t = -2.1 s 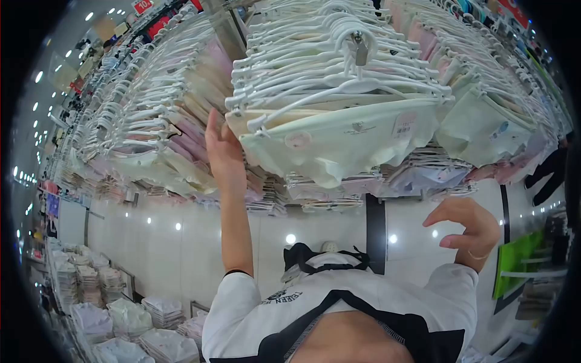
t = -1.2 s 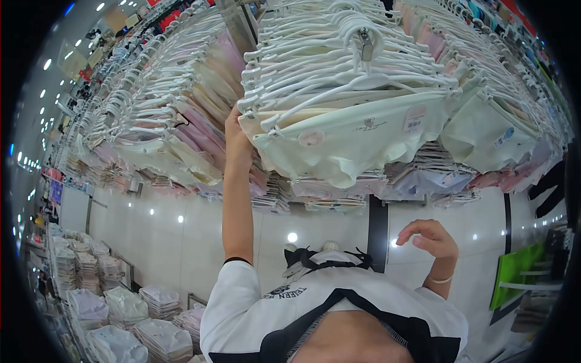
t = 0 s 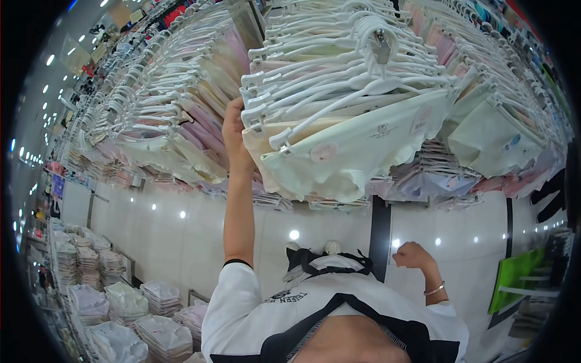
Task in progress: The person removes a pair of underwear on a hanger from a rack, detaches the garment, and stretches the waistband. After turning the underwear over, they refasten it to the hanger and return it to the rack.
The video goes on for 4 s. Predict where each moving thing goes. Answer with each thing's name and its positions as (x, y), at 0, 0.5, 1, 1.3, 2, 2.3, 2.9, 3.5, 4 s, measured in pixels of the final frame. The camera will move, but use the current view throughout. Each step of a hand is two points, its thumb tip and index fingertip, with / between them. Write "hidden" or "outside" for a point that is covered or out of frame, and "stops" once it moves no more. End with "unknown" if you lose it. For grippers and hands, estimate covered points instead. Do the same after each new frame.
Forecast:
light blue underwear: hidden hidden hidden (271, 57) (296, 58) (255, 80) (209, 177) (197, 241) (282, 238)
white plastic clip hanger: hidden (346, 62) (346, 50) (341, 43) (348, 43) (335, 54) (216, 132) (156, 210) (274, 191)
left hand: (267, 114)/(254, 98) (250, 95)/(246, 84) (268, 59)/(254, 59) (259, 31)/(245, 29) (286, 25)/(273, 24) (264, 53)/(253, 52) (159, 152)/(157, 154) (94, 254)/(101, 253) (176, 189)/(183, 186)
right hand: (396, 259)/(401, 263) (390, 246)/(391, 246) (387, 243)/(387, 245) (388, 242)/(388, 244) (382, 239)/(381, 241) (378, 242)/(378, 244) (365, 240)/(365, 241) (349, 231)/(350, 229) (420, 221)/(377, 173)

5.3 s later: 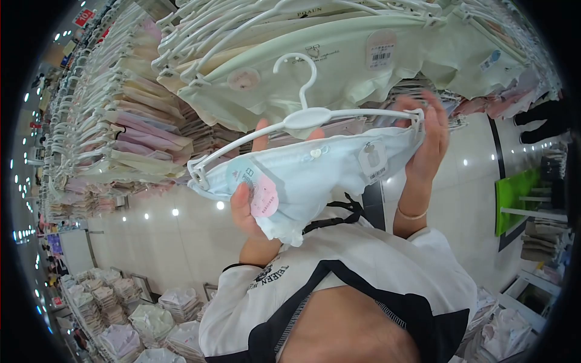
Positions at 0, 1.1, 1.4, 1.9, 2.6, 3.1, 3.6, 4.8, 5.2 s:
light blue underwear: (304, 177) (318, 196) (317, 195) (291, 195) (301, 172) (299, 169) (300, 169) (281, 184) (291, 172)
white plastic clip hanger: (307, 118) (337, 140) (336, 138) (295, 133) (281, 128) (289, 133) hidden (256, 155) (276, 153)
left hand: (238, 184)/(267, 121) (279, 210)/(266, 136) (276, 206)/(263, 135) (197, 185)/(226, 128) (236, 185)/(259, 144) (307, 193)/(292, 153) (273, 176)/(289, 140) (272, 164)/(269, 144) (256, 164)/(253, 136)
right hand: (431, 111)/(425, 95) (346, 179)/(359, 168) (350, 171)/(356, 165) (423, 152)/(434, 131) (389, 120)/(367, 134) (395, 125)/(367, 133) (368, 149)/(388, 121) (342, 161)/(347, 178) (367, 146)/(351, 159)

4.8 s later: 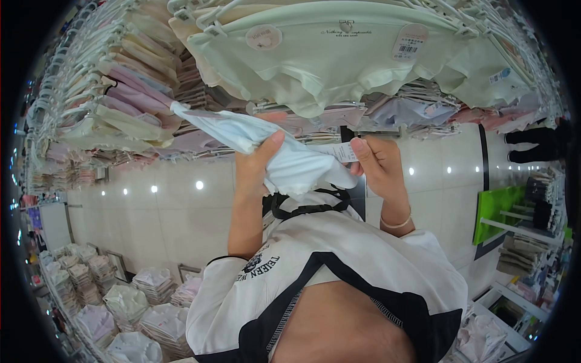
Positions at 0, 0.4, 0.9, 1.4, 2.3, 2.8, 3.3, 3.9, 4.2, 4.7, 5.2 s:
light blue underwear: (286, 159) (298, 147) (288, 142) (270, 148) (248, 140) (253, 145) (223, 166) (220, 216) (229, 151) (280, 156) (297, 164)
white plastic clip hanger: (263, 123) (284, 124) (308, 126) (288, 172) (253, 206) (256, 211) (250, 165) (265, 161) (275, 158) (345, 149) (360, 148)
left hand: (282, 134)/(278, 113) (263, 132)/(259, 104) (307, 155)/(295, 119) (272, 170)/(279, 114) (242, 155)/(267, 99) (250, 167)/(270, 106) (211, 213)/(224, 152) (174, 282)/(175, 257) (243, 207)/(233, 152) (267, 178)/(240, 147) (285, 171)/(238, 132)
right hand: (354, 142)/(355, 161) (382, 130)/(362, 142) (330, 161)/(316, 155) (320, 163)/(309, 164) (286, 182)/(281, 184) (299, 184)/(300, 186) (309, 218)/(294, 223) (289, 251)/(263, 232) (304, 198)/(283, 171) (350, 162)/(336, 155) (372, 152)/(361, 149)

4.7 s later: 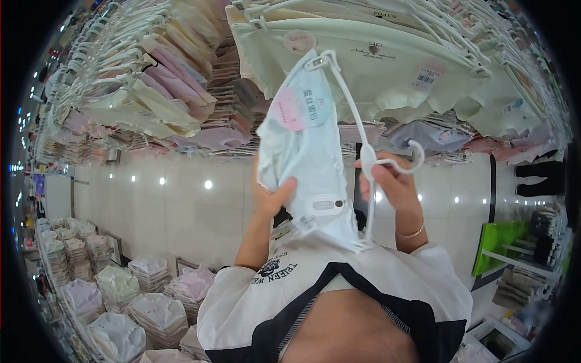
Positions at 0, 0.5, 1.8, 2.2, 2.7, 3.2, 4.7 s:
light blue underwear: (307, 159) (322, 168) (325, 179) (325, 167) (323, 174) (329, 194) (312, 192)
white plastic clip hanger: (368, 160) (381, 159) (358, 169) (385, 154) (366, 142) (344, 188) (334, 189)
left hand: (291, 178)/(268, 145) (309, 174)/(272, 130) (320, 137)/(305, 125) (280, 142)/(257, 119) (299, 152)/(299, 158) (336, 188)/(316, 182) (229, 164)/(253, 187)
right hand: (372, 171)/(359, 164) (392, 165)/(382, 161) (364, 175)/(359, 185) (390, 159)/(385, 165) (378, 139)/(381, 142) (336, 187)/(339, 172) (388, 186)/(394, 173)

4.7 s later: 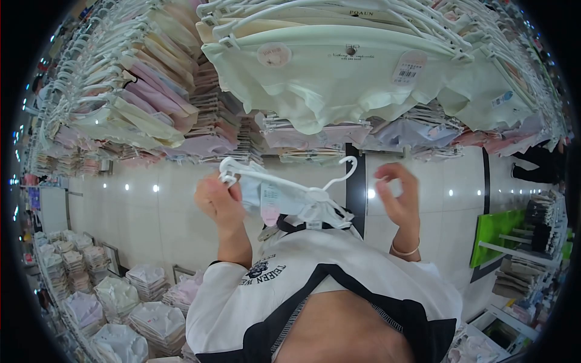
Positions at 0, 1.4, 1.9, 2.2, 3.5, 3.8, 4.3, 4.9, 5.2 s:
light blue underwear: (290, 201) (228, 193) (269, 203) (241, 202) (253, 211) (262, 190) (310, 172) (315, 144) (309, 183)
white plastic clip hanger: (317, 195) (338, 74) (379, 122) (401, 18) (358, 4) (358, 4) (358, 4) (358, 4) hidden
left hand: (206, 179)/(233, 199) (205, 168)/(210, 194) (211, 173)/(213, 199) (213, 178)/(215, 202) (166, 160)/(189, 194) (193, 125)/(202, 159) (205, 132)/(222, 146) (319, 195)/(297, 140) (301, 185)/(303, 151)
right hand: (371, 190)/(378, 175) (401, 181)/(403, 174) (482, 92)/(468, 102) (511, 63)/(495, 68) (296, 242)/(278, 197) (289, 208)/(284, 200) (335, 155)/(319, 137) (322, 174)/(323, 128) (345, 168)/(336, 132)

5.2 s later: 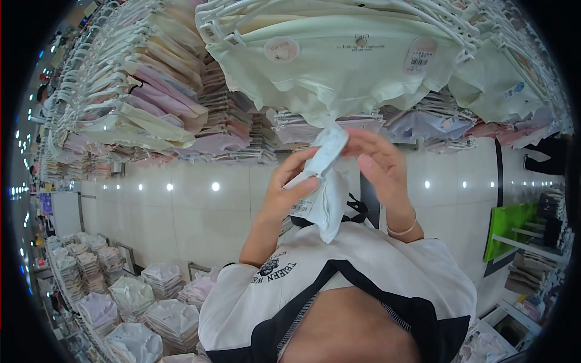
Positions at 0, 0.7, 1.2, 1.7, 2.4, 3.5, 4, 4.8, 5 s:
light blue underwear: (323, 181) (303, 199) (329, 189) (334, 177) (317, 177) (321, 187) (328, 196) (329, 198) (326, 201)
left hand: (315, 183)/(316, 148) (288, 167)/(318, 163) (258, 175)/(304, 167) (252, 174)/(299, 157) (260, 167)/(271, 169) (307, 172)/(310, 172) (316, 182)/(316, 182) (300, 183)/(307, 191) (307, 186)/(317, 189)
right hand: (359, 166)/(349, 128) (333, 173)/(328, 170) (370, 156)/(370, 165) (382, 142)/(381, 152) (386, 157)/(382, 163) (341, 172)/(338, 169) (339, 180)/(339, 181) (356, 183)/(356, 191) (341, 182)/(342, 188)

